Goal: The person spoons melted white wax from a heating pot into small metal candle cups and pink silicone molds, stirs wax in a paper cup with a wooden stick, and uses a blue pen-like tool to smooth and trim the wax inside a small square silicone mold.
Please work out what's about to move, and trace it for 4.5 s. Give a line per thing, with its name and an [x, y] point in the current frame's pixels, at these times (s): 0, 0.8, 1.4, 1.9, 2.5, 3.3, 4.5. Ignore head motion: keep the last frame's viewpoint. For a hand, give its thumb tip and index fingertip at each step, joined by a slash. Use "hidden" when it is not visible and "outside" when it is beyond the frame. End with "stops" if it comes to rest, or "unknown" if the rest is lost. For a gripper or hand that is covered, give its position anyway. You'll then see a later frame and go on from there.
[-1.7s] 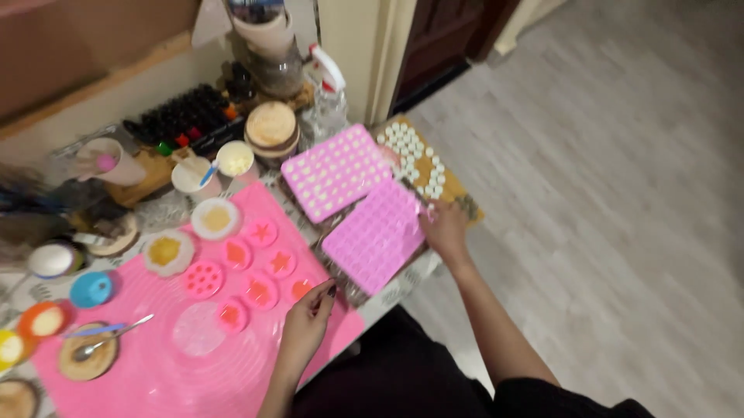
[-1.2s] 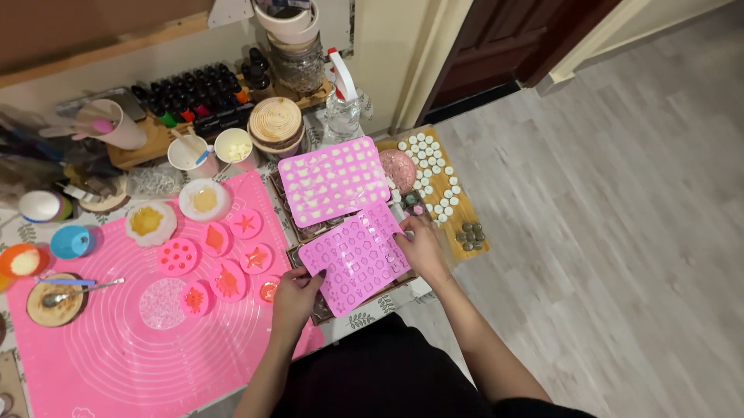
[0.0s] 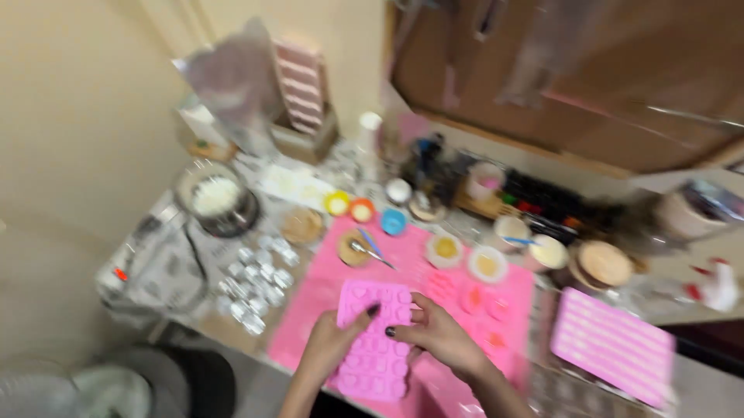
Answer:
empty pink silicone mold: [374, 339] [218, 99] [199, 118] hidden hidden hidden [220, 113]
pink silicone mold filled with white wax: [613, 346] [613, 346] [613, 346] [613, 346] [603, 257] [557, 255] hidden
paper cup with white wax pieces: [545, 253] [545, 253] [545, 253] [545, 253] [545, 253] [545, 253] [475, 238]
left hand: [371, 315]/[374, 322] [207, 105]/[210, 94] [187, 126]/[176, 109] [391, 255]/[390, 230] [529, 257]/[519, 245] [459, 236]/[472, 238] unknown
right hand: [394, 331]/[391, 299] [356, 288]/[366, 275] [387, 280]/[399, 272] [589, 308]/[593, 307] [610, 274]/[613, 271] [584, 272]/[582, 264] [496, 243]/[486, 255]

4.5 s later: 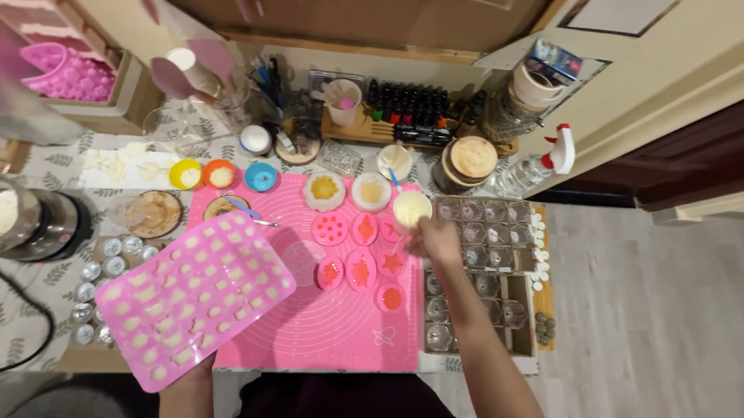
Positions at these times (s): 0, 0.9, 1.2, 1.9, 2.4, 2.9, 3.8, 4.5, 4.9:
paper cup with white wax pieces: [412, 211] [286, 257] [283, 256] [297, 255] stops
paper cup with wooden sticks: [394, 163] [394, 163] [394, 163] [394, 163] [421, 178] [421, 175] [396, 163] [406, 168] [406, 168]
blue pen-like tool with white tips: [394, 178] [394, 178] [394, 178] [394, 178] [421, 195] [418, 185] [403, 151] stops
right hand: [420, 221]/[412, 234] [300, 261]/[301, 277] [288, 268]/[297, 285] [424, 259]/[417, 262] [421, 207]/[419, 201] [425, 197]/[425, 197] [428, 143]/[422, 129] [429, 224]/[427, 220] [325, 326]/[326, 331]

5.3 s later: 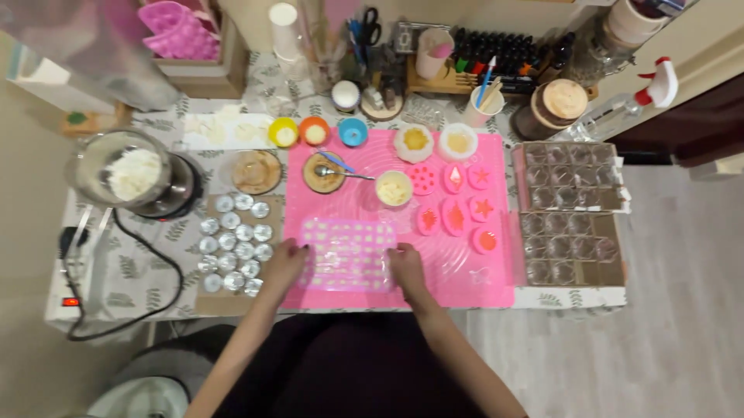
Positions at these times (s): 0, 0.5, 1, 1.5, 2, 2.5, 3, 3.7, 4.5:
blue pen-like tool with white tips: [485, 84] [485, 84] [490, 68] [496, 54] [542, 67] [392, 240] [417, 223] [434, 236] [439, 246]
left hand: [304, 249]/[298, 249] [308, 225]/[303, 207] [319, 206]/[320, 186] [323, 195]/[315, 173] [313, 199]/[303, 172] [314, 215]/[315, 196] [344, 229]/[348, 207] [375, 235]/[380, 222] [377, 243]/[387, 229]
right hand: [390, 250]/[393, 246] [454, 121]/[470, 112] [481, 51]/[496, 46] [489, 52]/[502, 51] [558, 74]/[553, 71] [419, 232]/[410, 229] [415, 227]/[405, 224] [421, 240]/[419, 233] [426, 250]/[422, 248]

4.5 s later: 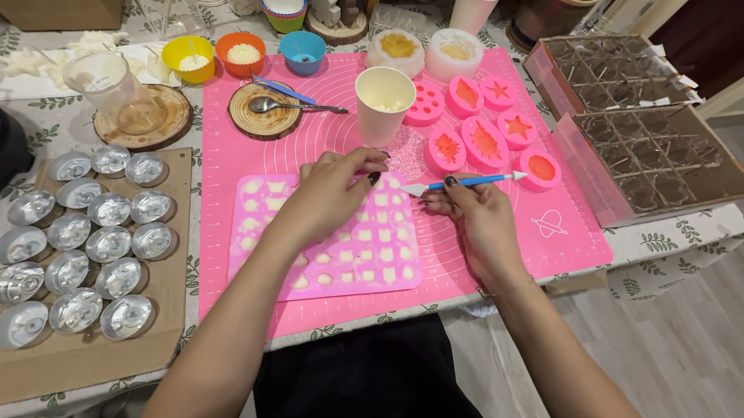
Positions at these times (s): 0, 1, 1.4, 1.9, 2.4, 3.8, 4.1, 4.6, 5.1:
paper cup with white wax pieces: [384, 104] [384, 104] [384, 104] [384, 104] [384, 103] [517, 22] stops
paper cup with wooden sticks: [472, 12] [472, 12] [472, 12] [472, 12] [472, 12] [472, 12] outside outside outside
blue pen-like tool with white tips: [466, 182] [466, 191] [467, 194] [472, 196] [474, 196] [455, 201] [457, 196] [463, 188] [477, 182]
left hand: [371, 185]/[382, 160] [369, 183]/[379, 160] [368, 185]/[379, 159] [373, 182]/[379, 158] [396, 136]/[343, 75] [517, 31]/outside [482, 8]/outside [474, 18]/outside outside
right hand: [454, 181]/[444, 183] [456, 189]/[443, 193] [459, 193]/[448, 193] [459, 193]/[447, 196] [458, 196]/[448, 199] [436, 210]/[433, 200] [441, 202]/[438, 195] [445, 193]/[441, 190] [456, 185]/[448, 184]

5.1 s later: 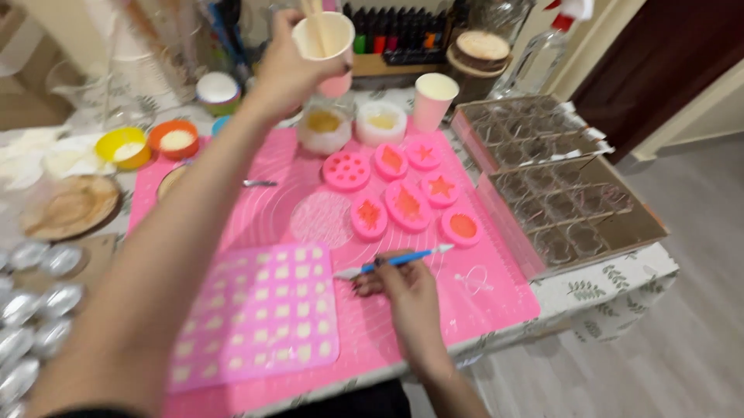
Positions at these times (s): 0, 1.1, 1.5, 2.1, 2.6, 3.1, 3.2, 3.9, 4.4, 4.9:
paper cup with wooden sticks: [325, 51] [209, 293] [204, 292] [247, 258] [237, 269] [241, 278] [241, 278] [241, 280] stops
blue pen-like tool with white tips: [395, 261] [388, 263] [386, 257] [399, 272] [345, 323] [339, 326] stops
left hand: [342, 68]/[303, 23] [242, 325]/[196, 270] [230, 323]/[193, 275] [275, 295]/[240, 240] [273, 298]/[230, 250] [276, 305]/[225, 255] [275, 305]/[224, 254] [275, 306]/[222, 254] stops
right hand: [380, 264]/[375, 262] [381, 256]/[374, 254] [381, 253]/[372, 250] [384, 272]/[378, 255] [375, 306]/[356, 283] [462, 290]/[467, 276] [461, 289]/[465, 276] [470, 308]/[463, 287] [470, 321]/[458, 301] [465, 356]/[459, 327]

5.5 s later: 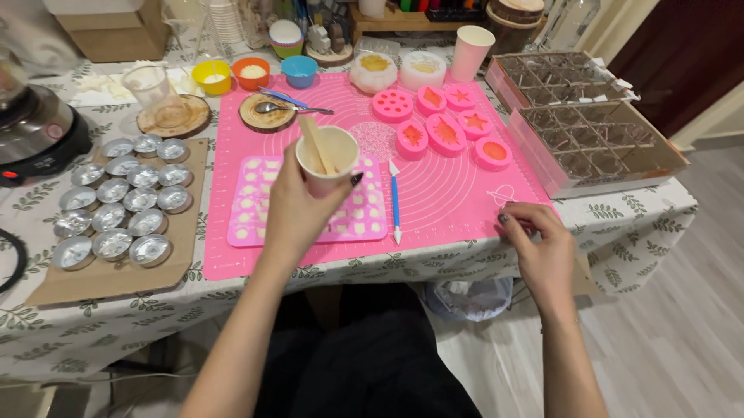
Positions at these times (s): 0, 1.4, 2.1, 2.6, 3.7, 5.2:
pink silicone mold filled with white wax: [308, 199] [308, 199] [308, 199] [308, 199] [317, 190] [320, 187]
paper cup with wooden sticks: [328, 159] [294, 127] [344, 104] [355, 103] stops
blue pen-like tool with white tips: [395, 202] [407, 200] [445, 146] [437, 145] [441, 155] [440, 167]
left hand: [353, 182]/[311, 137] [321, 151]/[277, 109] [360, 129]/[331, 98] [350, 143]/[342, 131] [381, 201]/[359, 154] [388, 227]/[358, 162]
right hand: [503, 218]/[503, 207] [416, 197]/[398, 188] [439, 148]/[437, 145] [429, 141]/[419, 148] [434, 155]/[424, 161] [438, 165]/[429, 172]

